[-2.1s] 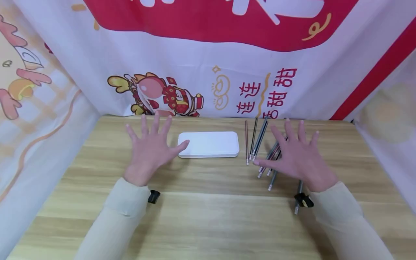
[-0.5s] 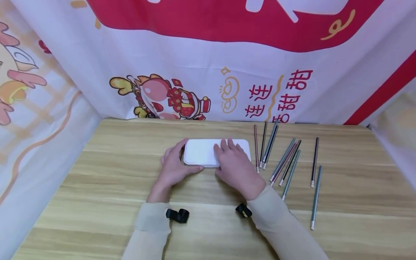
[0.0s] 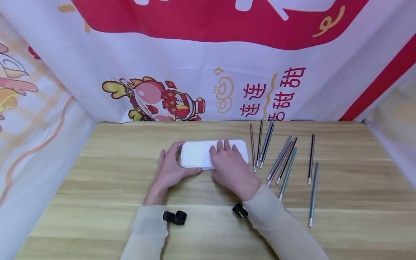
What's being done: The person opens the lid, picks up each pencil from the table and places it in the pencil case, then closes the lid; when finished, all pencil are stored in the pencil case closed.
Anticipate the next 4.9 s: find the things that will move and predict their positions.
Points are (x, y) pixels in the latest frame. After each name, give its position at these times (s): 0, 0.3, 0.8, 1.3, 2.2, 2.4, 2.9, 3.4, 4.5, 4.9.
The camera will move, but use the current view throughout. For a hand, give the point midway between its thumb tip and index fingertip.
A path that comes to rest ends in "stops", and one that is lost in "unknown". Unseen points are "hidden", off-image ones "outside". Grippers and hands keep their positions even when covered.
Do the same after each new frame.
white pencil case: (214, 155) (213, 153) (214, 153) (214, 153) (214, 154) (217, 149) (217, 144) stops
teal pencil: (314, 194) (314, 194) (314, 194) (314, 194) (314, 194) (314, 194) (314, 194) (314, 194) (314, 193) (313, 181)
right hand: (211, 156) (211, 156) (208, 155) (206, 156) (215, 147) (228, 126) (242, 119) (243, 124) (308, 208) (307, 195)

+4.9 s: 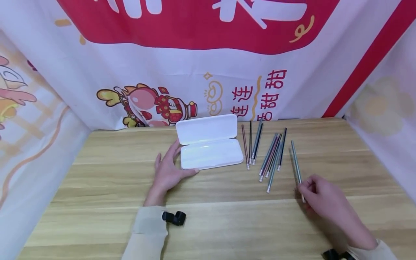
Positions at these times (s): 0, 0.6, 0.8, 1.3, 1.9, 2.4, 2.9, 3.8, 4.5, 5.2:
teal pencil: (298, 171) (229, 146) (217, 156) (209, 153) (209, 151) (210, 152) (211, 149) (223, 150) (232, 149) (223, 151)
right hand: (295, 186) (244, 159) (235, 158) (221, 153) (224, 153) (225, 155) (225, 155) (239, 149) (248, 148) (239, 151)

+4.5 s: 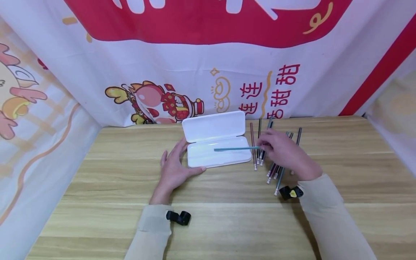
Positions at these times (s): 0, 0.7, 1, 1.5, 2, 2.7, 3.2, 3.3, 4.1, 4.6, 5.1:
teal pencil: (239, 148) (229, 151) (223, 150) (216, 150) (216, 147) stops
dark blue pencil: (298, 144) (298, 144) (298, 144) (298, 144) (298, 144) (297, 150) (299, 151) (300, 151) (307, 153) (293, 140) (279, 143)
right hand: (256, 148) (246, 151) (237, 149) (229, 149) (238, 143) (287, 165) (284, 164) (285, 164) (302, 166) (291, 154) (279, 156)

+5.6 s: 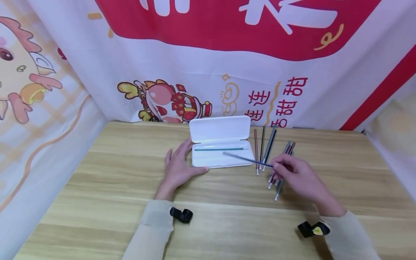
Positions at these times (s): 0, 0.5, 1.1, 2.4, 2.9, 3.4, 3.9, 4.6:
dark blue pencil: (251, 160) (227, 149) (218, 147) (221, 152) stops
teal pencil: (281, 182) (281, 182) (281, 182) (281, 182) (281, 182) (288, 174) (291, 177) (295, 177)
right hand: (268, 164) (242, 145) (229, 143) (257, 157) (291, 173) (282, 182) (282, 184) (286, 185)

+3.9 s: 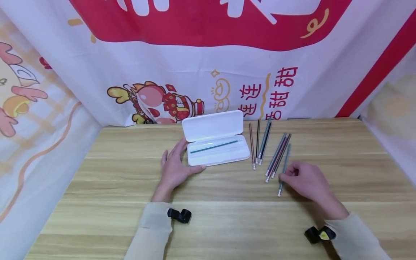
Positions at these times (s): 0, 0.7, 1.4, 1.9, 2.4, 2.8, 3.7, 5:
teal pencil: (285, 170) (288, 170) (284, 164) (283, 166) (287, 151) (258, 144) (214, 144) (216, 150)
right hand: (279, 177) (282, 178) (281, 174) (280, 174) (281, 159) (254, 150) (224, 142) (279, 168)

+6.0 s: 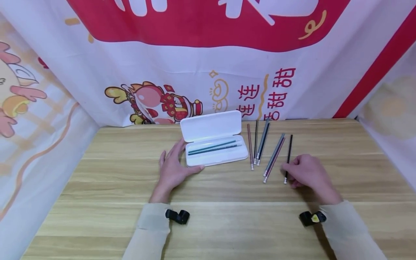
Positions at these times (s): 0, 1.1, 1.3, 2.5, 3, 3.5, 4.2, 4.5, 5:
black pencil: (289, 159) (276, 137) (267, 141) (220, 152) (216, 148) (211, 151) stops
right hand: (281, 171) (276, 151) (268, 157) (234, 151) (229, 149) (223, 149) (271, 167) (268, 171) (277, 172)

